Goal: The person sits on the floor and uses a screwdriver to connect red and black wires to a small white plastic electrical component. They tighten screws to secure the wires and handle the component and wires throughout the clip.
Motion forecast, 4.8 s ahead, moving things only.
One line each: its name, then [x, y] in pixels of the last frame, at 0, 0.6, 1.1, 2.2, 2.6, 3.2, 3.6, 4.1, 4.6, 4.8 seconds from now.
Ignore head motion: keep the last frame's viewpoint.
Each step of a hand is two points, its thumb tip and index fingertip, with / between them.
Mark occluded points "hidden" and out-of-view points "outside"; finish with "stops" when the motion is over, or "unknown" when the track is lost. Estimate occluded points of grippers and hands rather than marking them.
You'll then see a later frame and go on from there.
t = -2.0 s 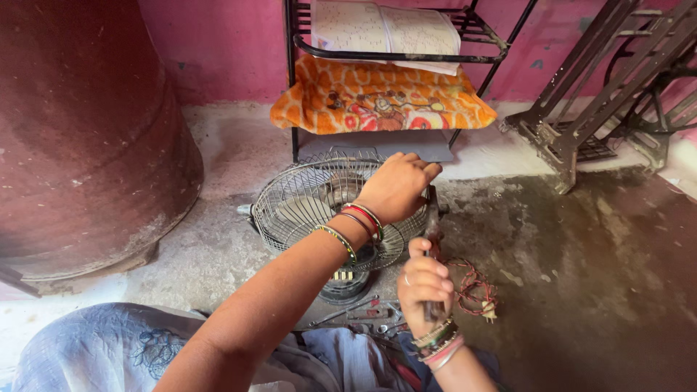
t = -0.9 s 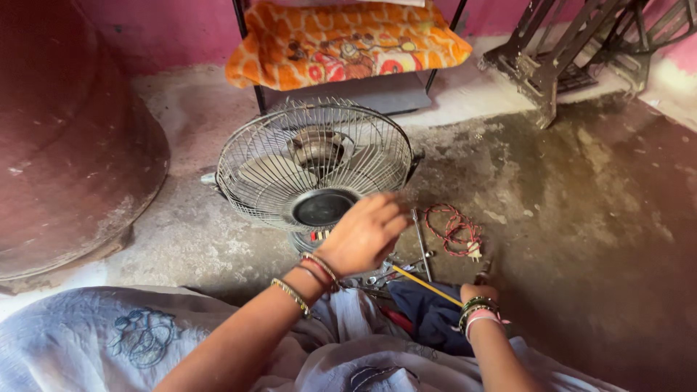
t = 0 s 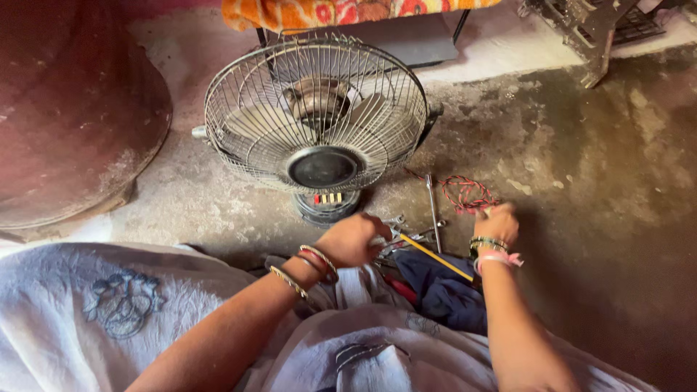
white two-pin plug with red and black cord: [489, 209] [374, 205] [180, 312] [308, 191] [309, 183] [285, 190] [289, 187] [293, 193] [282, 166] [281, 164]
dark-handled pliers: [472, 250] [443, 258] stops
red-handled screwdriver: [401, 289] [401, 289] [401, 289] [401, 289] [401, 289] [400, 249] [390, 255] [390, 246] [380, 253] [383, 277]
left hand: [377, 250]/[389, 240] [370, 224]/[376, 218] [374, 201]/[368, 161] [344, 184]/[362, 189] [327, 174]/[343, 184] [320, 174]/[337, 179] [329, 180]/[350, 186] [327, 186]/[351, 188] [295, 161]/[314, 155] [293, 159]/[310, 154]
right hand: [477, 213]/[496, 213] [446, 149]/[445, 122] [395, 176]/[390, 162] [429, 239]/[425, 236] [420, 244]/[428, 239] [404, 244]/[404, 241] [398, 245]/[394, 241] [408, 233]/[407, 232] [415, 257]/[414, 251] [417, 277]/[413, 269]

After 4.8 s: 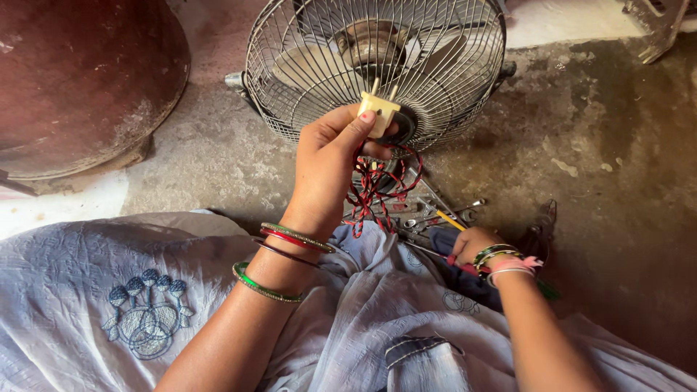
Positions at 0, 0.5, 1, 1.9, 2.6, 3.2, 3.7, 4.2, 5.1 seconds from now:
white two-pin plug with red and black cord: [377, 113] [374, 116] [366, 109] [371, 120] [408, 142] [415, 145] [417, 146] [417, 172] [403, 163]
translucent yellow tester screwdriver: hidden hidden hidden [540, 144] [478, 145] [482, 146] [483, 148] [461, 162] [485, 169]
left hand: [371, 114]/[389, 111] [366, 116]/[385, 115] [356, 112]/[375, 108] [361, 114]/[375, 100] [389, 131]/[411, 119] [393, 132]/[418, 120] [391, 132]/[421, 122] [405, 163]/[423, 148] [406, 169]/[408, 152]
right hand: [457, 263]/[453, 255] [476, 242]/[479, 235] [330, 209]/[329, 203] [529, 160]/[521, 142] [473, 136]/[498, 119] [484, 144]/[503, 129] [484, 148]/[500, 126] [466, 158]/[466, 148] [480, 166]/[488, 162]

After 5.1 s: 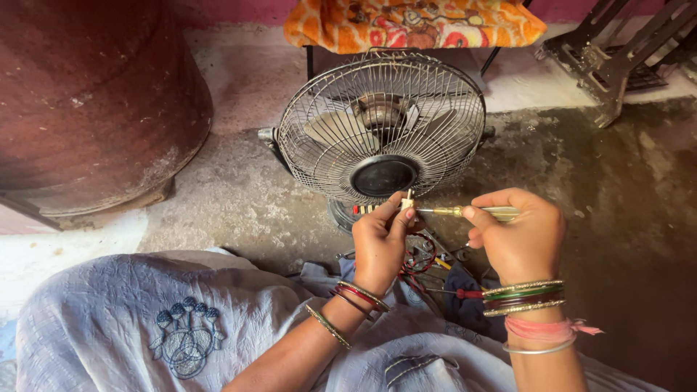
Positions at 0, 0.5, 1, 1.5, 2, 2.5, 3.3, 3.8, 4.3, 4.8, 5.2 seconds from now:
white two-pin plug with red and black cord: [407, 207] [410, 190] [414, 185] [416, 189] [419, 192] [417, 197] [414, 192] [418, 195] [410, 190] [411, 193] [412, 196]
translucent yellow tester screwdriver: [474, 212] [503, 195] [495, 209] [490, 214] [488, 215] [475, 216] [480, 208] [478, 210] [464, 207] [462, 206] [464, 199]
left hand: [411, 211]/[412, 198] [396, 191]/[404, 180] [399, 186]/[408, 174] [401, 191]/[409, 176] [398, 187]/[408, 182] [401, 190]/[404, 187] [393, 183]/[418, 162] [399, 188]/[427, 166] [393, 188]/[413, 160] [395, 187]/[415, 163] [398, 193]/[416, 170]
right hand: [470, 210]/[476, 207] [510, 211]/[517, 192] [507, 229]/[509, 203] [498, 227]/[500, 206] [496, 222]/[498, 210] [481, 207]/[492, 205] [496, 216]/[495, 198] [482, 210]/[497, 199] [470, 202]/[499, 214] [464, 207]/[480, 201] [473, 174]/[495, 199]

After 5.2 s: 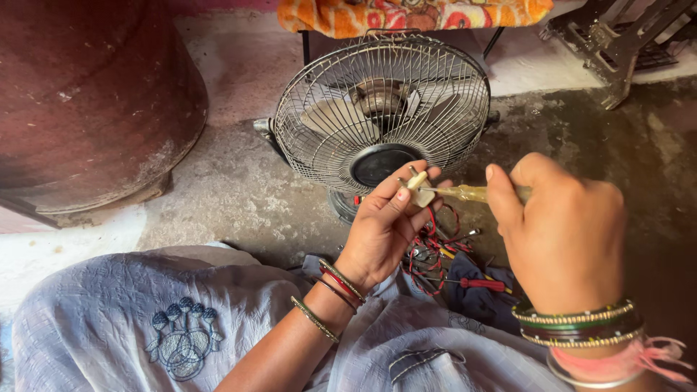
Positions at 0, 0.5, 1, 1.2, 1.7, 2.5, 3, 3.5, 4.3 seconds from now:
white two-pin plug with red and black cord: [420, 189] [420, 189] [416, 185] [420, 185] [403, 198] [410, 206] [416, 213] [407, 212] [406, 208]
translucent yellow tester screwdriver: [477, 194] [483, 198] [486, 197] [500, 193] [477, 222] [463, 230] [446, 231] [448, 230] [461, 241]
left hand: [405, 186]/[424, 162] [397, 178]/[425, 159] [400, 183]/[421, 157] [406, 190]/[416, 168] [385, 176]/[393, 159] [392, 192]/[401, 158] [404, 200]/[408, 163] [397, 198]/[402, 169] [397, 193]/[399, 162]
right hand: [488, 167]/[511, 194] [491, 216]/[497, 198] [500, 185]/[507, 209] [514, 184]/[511, 195] [494, 234]/[492, 211] [496, 248]/[484, 228] [472, 257]/[460, 230] [461, 229]/[462, 219] [477, 232]/[470, 235]

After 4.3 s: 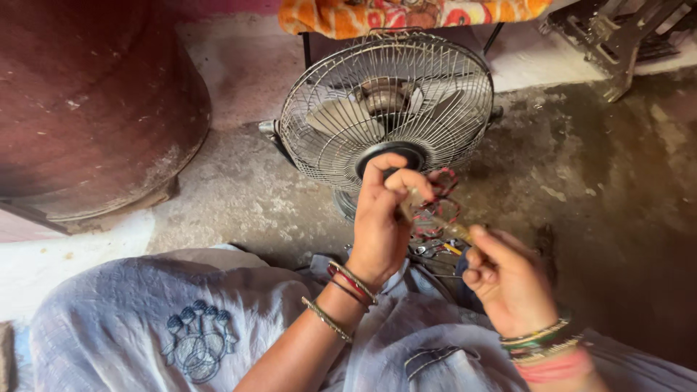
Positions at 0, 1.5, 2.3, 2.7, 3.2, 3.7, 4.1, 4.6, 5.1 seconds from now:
white two-pin plug with red and black cord: [411, 203] [409, 204] [402, 206] [404, 197] [414, 203] [414, 207] [414, 209] [413, 218] [414, 226]
translucent yellow tester screwdriver: [466, 234] [433, 216] [456, 212] [460, 214] [457, 213] [455, 216] [456, 217] [449, 228] [435, 234]
left hand: [402, 188]/[403, 157] [403, 190]/[411, 152] [401, 194]/[402, 154] [392, 179]/[399, 142] [403, 187]/[412, 150] [406, 189]/[415, 151] [404, 192]/[415, 153] [411, 202]/[421, 158] [412, 210]/[427, 173]
right hand: [482, 224]/[475, 228] [477, 258]/[455, 218] [476, 212]/[471, 213] [489, 232]/[484, 205] [488, 235]/[471, 204] [482, 236]/[472, 203] [486, 242]/[468, 206] [468, 250]/[465, 232] [473, 263]/[462, 243]

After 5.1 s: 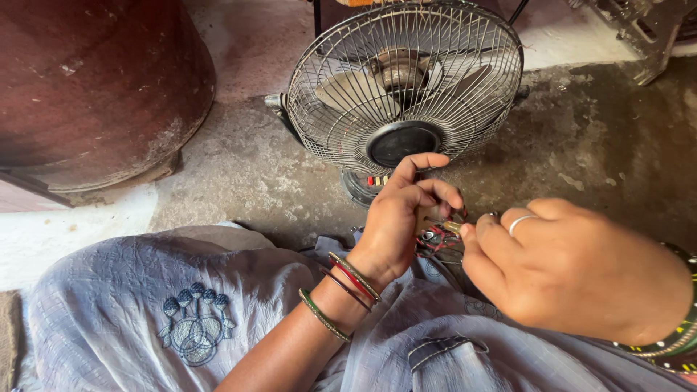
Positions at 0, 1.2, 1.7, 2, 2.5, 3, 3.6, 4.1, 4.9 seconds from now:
white two-pin plug with red and black cord: [429, 217] [424, 196] [462, 207] [452, 210] [444, 201] [446, 206] [441, 206] [431, 205] [432, 202]
translucent yellow tester screwdriver: [454, 228] [512, 186] [495, 185] [462, 195] [526, 230] [515, 237] [478, 229] [490, 227] [465, 216]
left hand: [427, 200]/[445, 161] [417, 187]/[420, 150] [433, 182]/[446, 193] [433, 186]/[464, 194] [429, 176]/[458, 180] [435, 180]/[459, 184] [433, 183]/[450, 189] [435, 194]/[443, 197] [433, 186]/[438, 191]
right hand: [495, 259]/[484, 238] [516, 211]/[496, 211] [479, 208]/[471, 202] [480, 213]/[479, 198] [532, 231]/[533, 213] [525, 232]/[525, 222] [486, 256]/[501, 244] [475, 232]/[487, 226] [485, 223]/[490, 231]

